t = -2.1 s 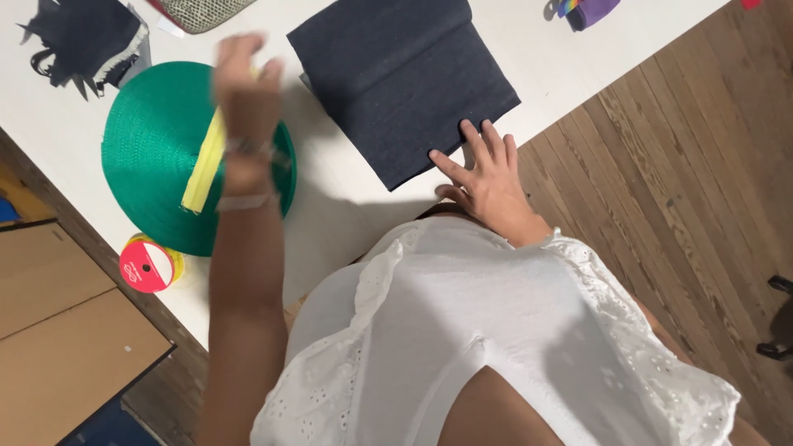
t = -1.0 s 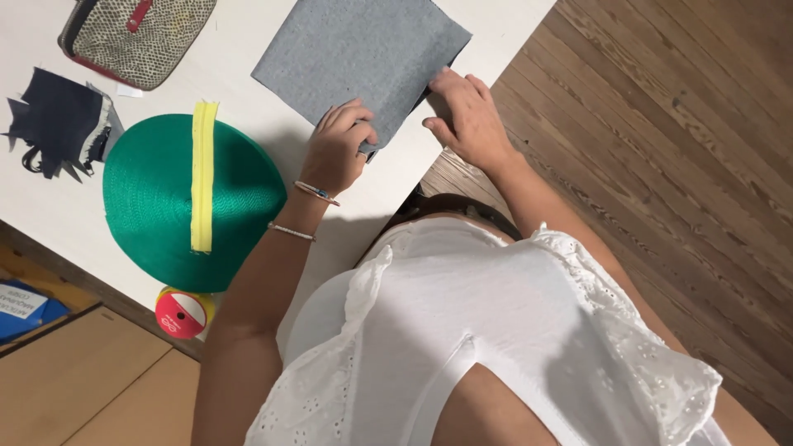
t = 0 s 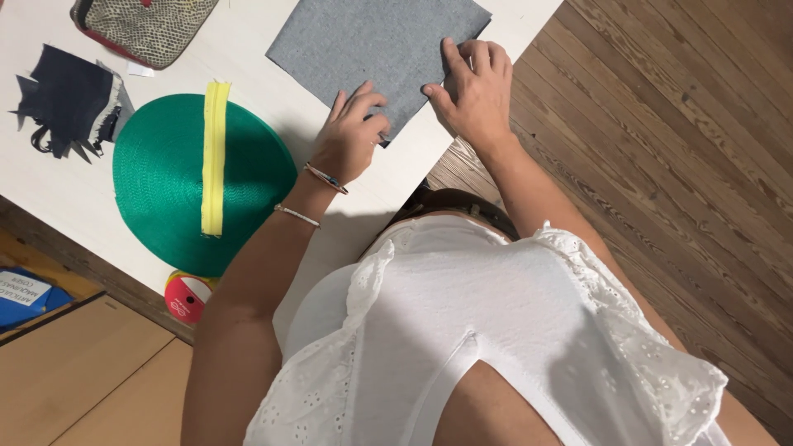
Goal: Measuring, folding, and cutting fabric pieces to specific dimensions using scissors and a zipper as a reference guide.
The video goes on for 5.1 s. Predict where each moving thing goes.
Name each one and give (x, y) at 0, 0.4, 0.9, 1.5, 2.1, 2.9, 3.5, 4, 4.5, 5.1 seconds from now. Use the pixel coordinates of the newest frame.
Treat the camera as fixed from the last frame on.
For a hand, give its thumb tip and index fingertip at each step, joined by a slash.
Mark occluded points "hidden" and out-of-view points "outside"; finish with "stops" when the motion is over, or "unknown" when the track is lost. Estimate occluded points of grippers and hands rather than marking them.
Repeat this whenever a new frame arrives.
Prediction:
gray-blue denim fabric piece: (378, 50) (376, 47) (409, 73) (412, 40) (414, 27) (411, 37) (409, 45) (401, 50) (385, 51) (449, 56)
left hand: (364, 125)/(377, 137) (386, 152)/(394, 142) (320, 94)/(359, 84) (338, 49)/(331, 54) (357, 30)/(336, 21) (341, 15)/(332, 30) (349, 33)/(369, 18) (430, 59)/(382, 6) (398, 3)/outside (435, 5)/outside
right hand: (423, 88)/(445, 41) (392, 116)/(384, 77) (430, 161)/(411, 156) (462, 59)/(471, 57) (478, 43)/(477, 46) (461, 69)/(473, 44) (448, 88)/(436, 73) (429, 100)/(435, 81) (386, 136)/(388, 89) (477, 80)/(498, 47)

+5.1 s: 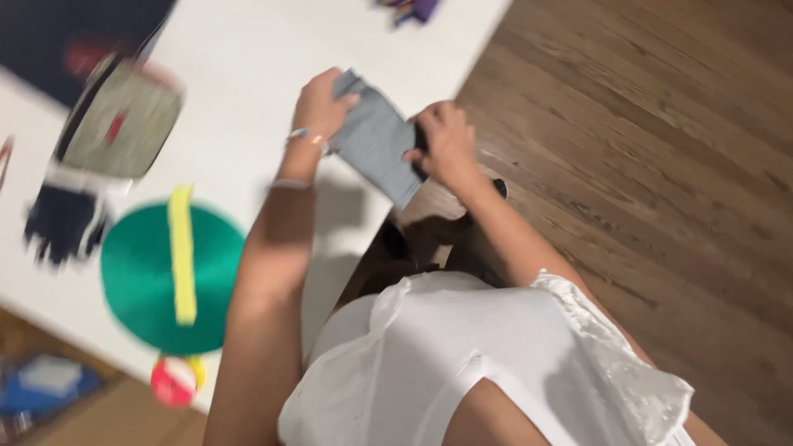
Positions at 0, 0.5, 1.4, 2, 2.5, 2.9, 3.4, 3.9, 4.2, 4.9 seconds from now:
gray-blue denim fabric piece: (375, 139) (790, 12) outside outside outside outside outside outside outside outside
left hand: (354, 101)/(345, 92) outside outside outside outside outside outside outside outside outside
right hand: (404, 154)/(416, 124) (783, 51)/outside outside outside outside outside outside outside outside outside

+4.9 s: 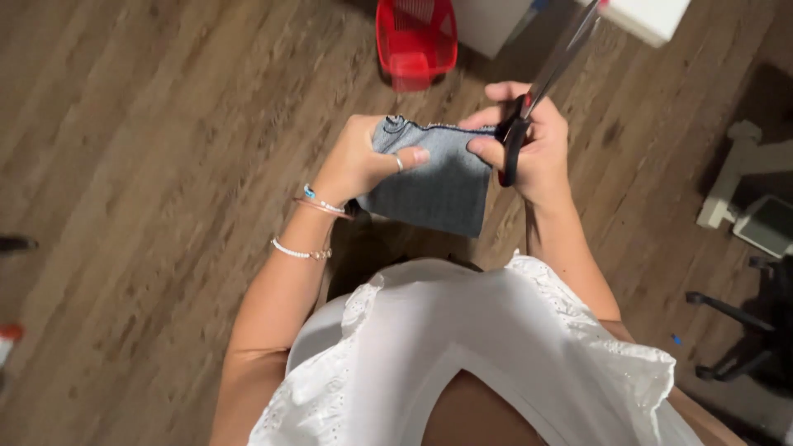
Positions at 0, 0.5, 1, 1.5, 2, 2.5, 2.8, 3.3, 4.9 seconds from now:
gray-blue denim fabric piece: (431, 177) outside outside outside outside outside outside outside outside
scissors with black and red handles: (530, 99) outside outside outside outside outside outside outside hidden
left hand: (428, 152)/(397, 153) outside outside outside outside outside outside outside outside
right hand: (467, 142)/(493, 85) outside outside outside outside outside outside outside unknown

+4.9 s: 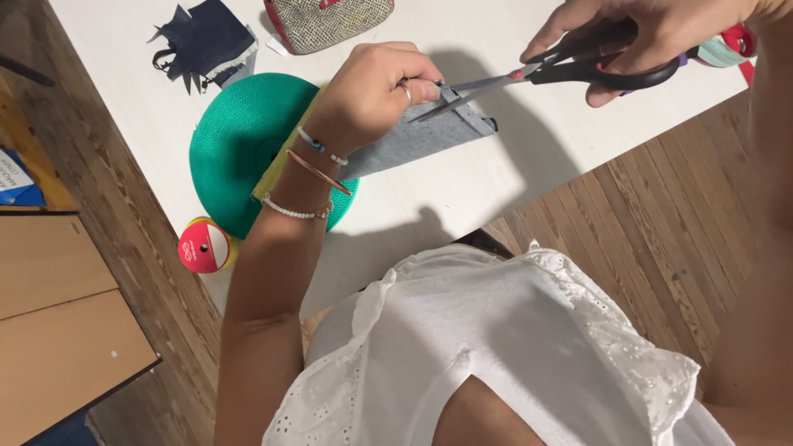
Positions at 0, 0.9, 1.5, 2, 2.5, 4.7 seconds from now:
gray-blue denim fabric piece: (415, 139) (503, 129) (489, 140) (477, 156) (477, 158) (574, 13)
scissors with black and red handles: hidden (582, 169) (567, 201) (571, 201) (596, 131) (591, 110)
left hand: (433, 89)/(435, 97) (494, 98)/(502, 79) (467, 120)/(463, 103) (451, 108)/(434, 114) (448, 108)/(434, 108) (479, 29)/outside

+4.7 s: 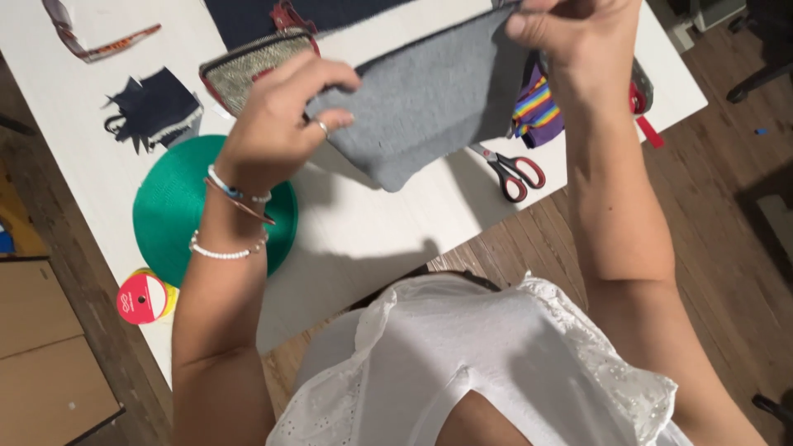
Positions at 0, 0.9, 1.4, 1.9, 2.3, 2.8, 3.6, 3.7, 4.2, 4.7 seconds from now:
gray-blue denim fabric piece: (421, 102) (408, 102) (395, 188) (386, 178) (374, 172) stops
left hand: (343, 116)/(352, 88) (322, 110)/(320, 101) (338, 143)/(322, 152) (413, 216)/(423, 183) (380, 189)/(391, 185) (396, 234)/(386, 206) (337, 161)/(318, 160) (336, 163)/(316, 160) (307, 168)/(314, 163) (333, 176)/(336, 164)
right hand: (498, 27)/(537, 8) (491, 22)/(525, 17) (447, 114)/(445, 102) (422, 106)/(418, 109) (443, 183)/(429, 187) (415, 206)/(416, 211) (430, 206)/(420, 212) (429, 206)/(421, 212) (421, 206)/(416, 212) (413, 208)/(389, 189)

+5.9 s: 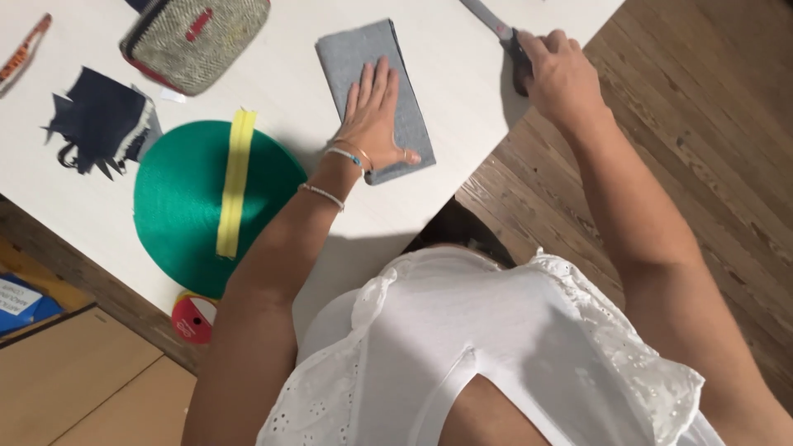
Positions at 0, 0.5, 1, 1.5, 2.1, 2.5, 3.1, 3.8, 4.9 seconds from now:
gray-blue denim fabric piece: (375, 102) (380, 104) (389, 124) (390, 126) (396, 137) (401, 142) (404, 149) (408, 157) (410, 161)
scissors with black and red handles: (512, 41) (492, 208) (465, 189) (462, 184) stops
left hand: (418, 159)/(393, 69) (423, 160)/(393, 74) (435, 178)/(400, 97) (440, 180)/(402, 100) (444, 190)/(405, 110) (449, 195)/(409, 115) (451, 200)/(415, 126) (459, 204)/(416, 131) (451, 211)/(422, 141)
right hand: (534, 73)/(523, 33) (509, 227)/(488, 204) (465, 216)/(464, 185) (461, 211)/(463, 179) stops

